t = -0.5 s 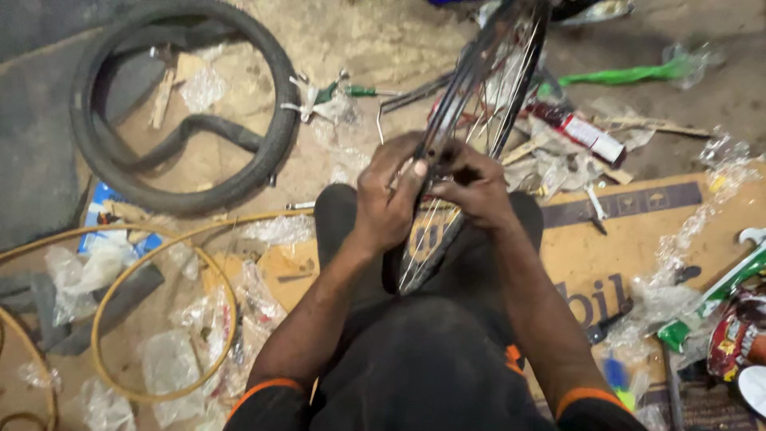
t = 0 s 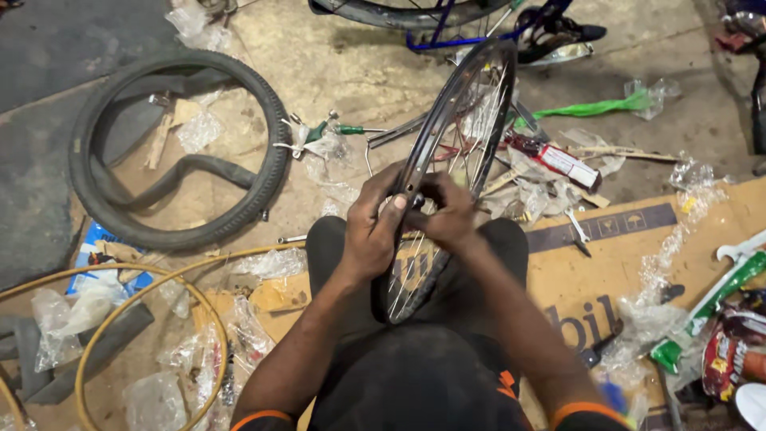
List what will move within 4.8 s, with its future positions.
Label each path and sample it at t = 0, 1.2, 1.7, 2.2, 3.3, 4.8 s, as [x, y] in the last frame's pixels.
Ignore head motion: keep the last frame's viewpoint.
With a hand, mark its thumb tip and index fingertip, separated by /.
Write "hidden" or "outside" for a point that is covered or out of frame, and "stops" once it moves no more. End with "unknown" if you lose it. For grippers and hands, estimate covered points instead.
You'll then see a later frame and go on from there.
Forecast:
black spoked bicycle wheel rim: [450, 177] [444, 167] [447, 163] [436, 164] [448, 179] [458, 171]
small metal spoke wrench: [419, 204] hidden hidden [429, 187] hidden [447, 202]
left hand: [401, 197]/[402, 167] [397, 196]/[396, 167] [398, 194]/[400, 168] [368, 184]/[384, 170] [397, 197]/[397, 179] [443, 245]/[420, 186]
right hand: [398, 208]/[415, 180] [408, 214]/[391, 188] [395, 192]/[416, 183] [424, 199]/[435, 191] [403, 231]/[398, 226] [446, 205]/[451, 193]

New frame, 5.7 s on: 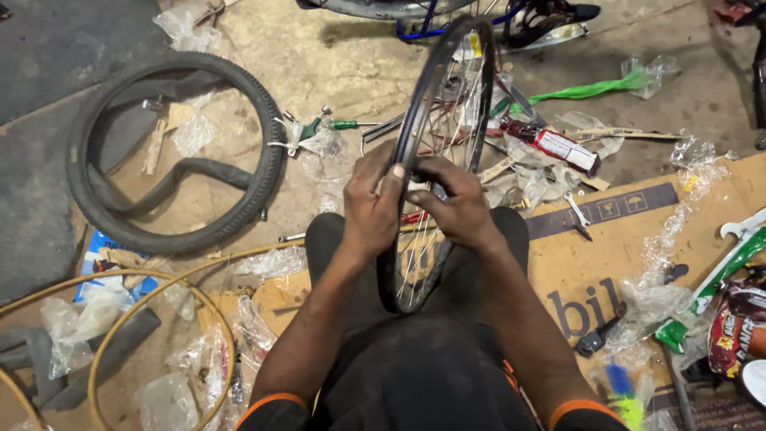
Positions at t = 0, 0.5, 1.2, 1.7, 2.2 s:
right hand: [415, 196]/[416, 169] [412, 167]/[402, 158] [424, 171]/[416, 159] [418, 190]/[419, 165] [405, 172]/[422, 164]

